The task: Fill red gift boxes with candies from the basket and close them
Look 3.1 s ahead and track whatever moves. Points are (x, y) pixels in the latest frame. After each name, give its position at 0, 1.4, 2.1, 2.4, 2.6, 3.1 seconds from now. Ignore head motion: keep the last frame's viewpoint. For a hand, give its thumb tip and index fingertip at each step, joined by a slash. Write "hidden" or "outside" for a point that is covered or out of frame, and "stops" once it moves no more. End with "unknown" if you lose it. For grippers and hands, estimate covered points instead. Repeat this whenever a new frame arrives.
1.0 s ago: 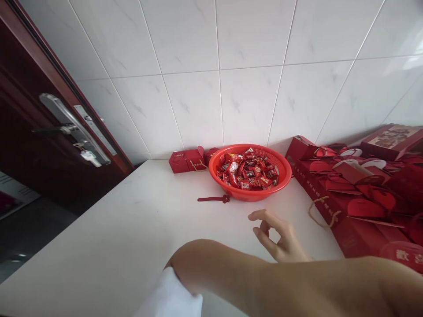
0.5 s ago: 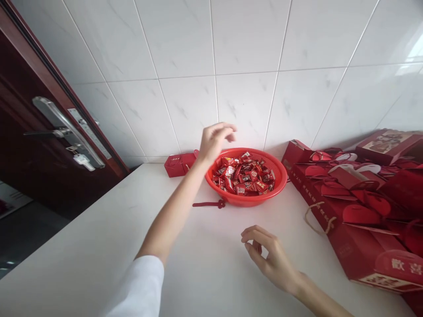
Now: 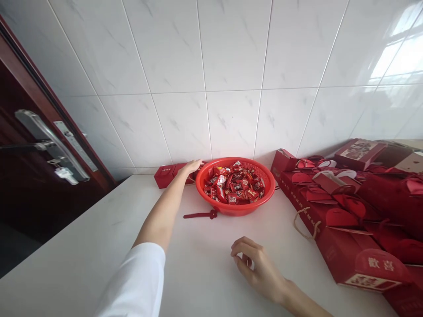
small red gift box with red cord: (194, 174) (256, 231) (246, 234) (246, 240) (245, 241) (238, 256)
left hand: (206, 164)/(204, 169) (235, 274)/(255, 246) (246, 240)/(249, 229) (251, 280)/(247, 281) (253, 274)/(253, 270) (250, 277)/(252, 234)
right hand: (238, 260)/(231, 262) (267, 219)/(250, 213) (255, 221)/(249, 222) (254, 221)/(257, 233) (251, 222)/(254, 233) (251, 254)/(241, 249)

